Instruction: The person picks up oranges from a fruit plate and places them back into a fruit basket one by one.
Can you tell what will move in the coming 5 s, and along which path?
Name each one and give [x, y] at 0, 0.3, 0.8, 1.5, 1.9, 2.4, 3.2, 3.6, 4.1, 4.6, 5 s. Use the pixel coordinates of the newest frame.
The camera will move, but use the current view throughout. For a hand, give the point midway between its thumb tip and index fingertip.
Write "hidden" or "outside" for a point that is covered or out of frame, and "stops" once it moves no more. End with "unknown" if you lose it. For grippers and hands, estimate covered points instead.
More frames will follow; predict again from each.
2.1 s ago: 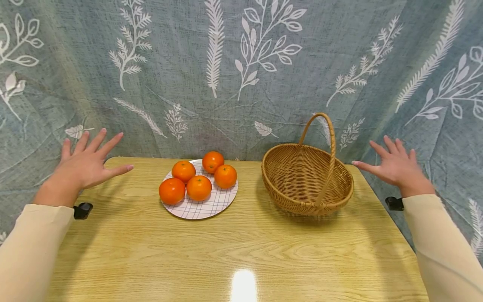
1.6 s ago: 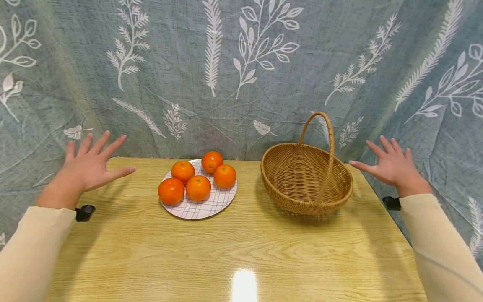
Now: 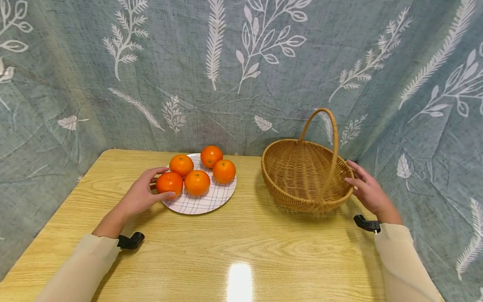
dark reddish orange: [170, 185] [169, 185] [167, 183] [172, 175] [185, 165] [209, 157] [256, 152] [276, 152] [298, 146] [315, 150] [319, 158]
left hand: [165, 179] [165, 181] [163, 179] [167, 170] [179, 162] [202, 154] [247, 148] [267, 148] [287, 142] [304, 146] [309, 154]

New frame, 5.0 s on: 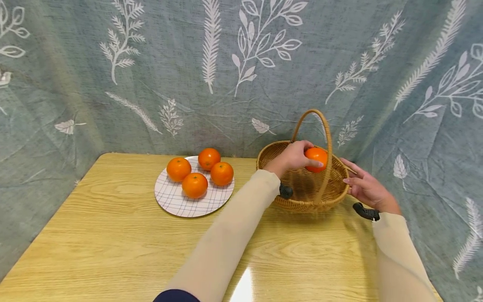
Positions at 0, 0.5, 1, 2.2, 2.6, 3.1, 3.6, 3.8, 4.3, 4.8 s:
dark reddish orange: [315, 159] [310, 168] [301, 179] [291, 186] stops
left hand: [306, 155] [302, 164] [295, 176] [294, 158] [275, 151] [237, 154] [202, 169] [192, 175] [188, 181] [187, 182]

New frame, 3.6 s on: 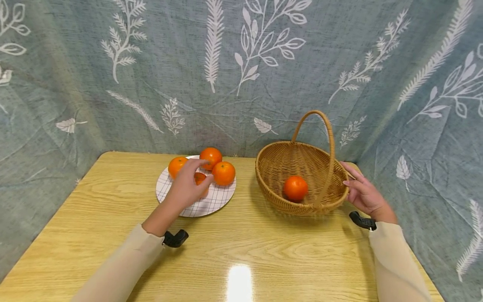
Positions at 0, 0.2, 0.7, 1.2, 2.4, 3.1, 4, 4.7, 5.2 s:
large orange: [198, 185] [198, 185] [196, 185] [196, 185] [211, 178] [239, 165] [280, 148] [297, 146] [297, 154]
left hand: [204, 169] [194, 175] [189, 180] [189, 182] [204, 176] [231, 162] [270, 146] [287, 146] [287, 152]

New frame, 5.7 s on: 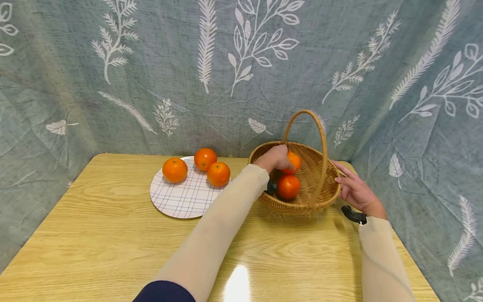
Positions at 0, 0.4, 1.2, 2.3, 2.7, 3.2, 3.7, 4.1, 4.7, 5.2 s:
large orange: [290, 163] [286, 166] [283, 173] stops
left hand: [280, 160] [278, 161] [281, 166] [252, 151] [233, 157] [212, 164] [192, 167] [180, 163] [170, 163] [170, 165]

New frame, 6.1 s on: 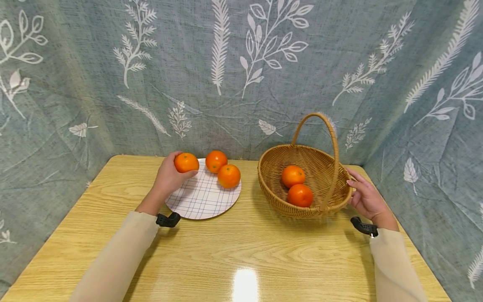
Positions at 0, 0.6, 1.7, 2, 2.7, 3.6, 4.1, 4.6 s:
light orange: [186, 164] [207, 155] [267, 153] [280, 153] [304, 154] [318, 168] [317, 174] [312, 183]
left hand: [181, 161] [204, 152] [262, 151] [273, 151] [295, 153] [309, 166] [309, 173] [301, 177]

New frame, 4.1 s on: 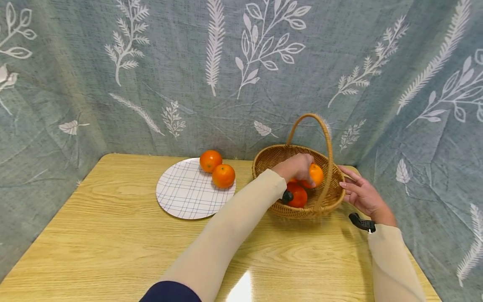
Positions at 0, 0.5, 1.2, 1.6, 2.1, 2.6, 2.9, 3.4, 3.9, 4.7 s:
light orange: [312, 175] [307, 184] [304, 187] stops
left hand: [303, 174] [295, 178] [295, 166] [281, 161] [255, 154] [227, 152] [211, 154] [202, 157] stops

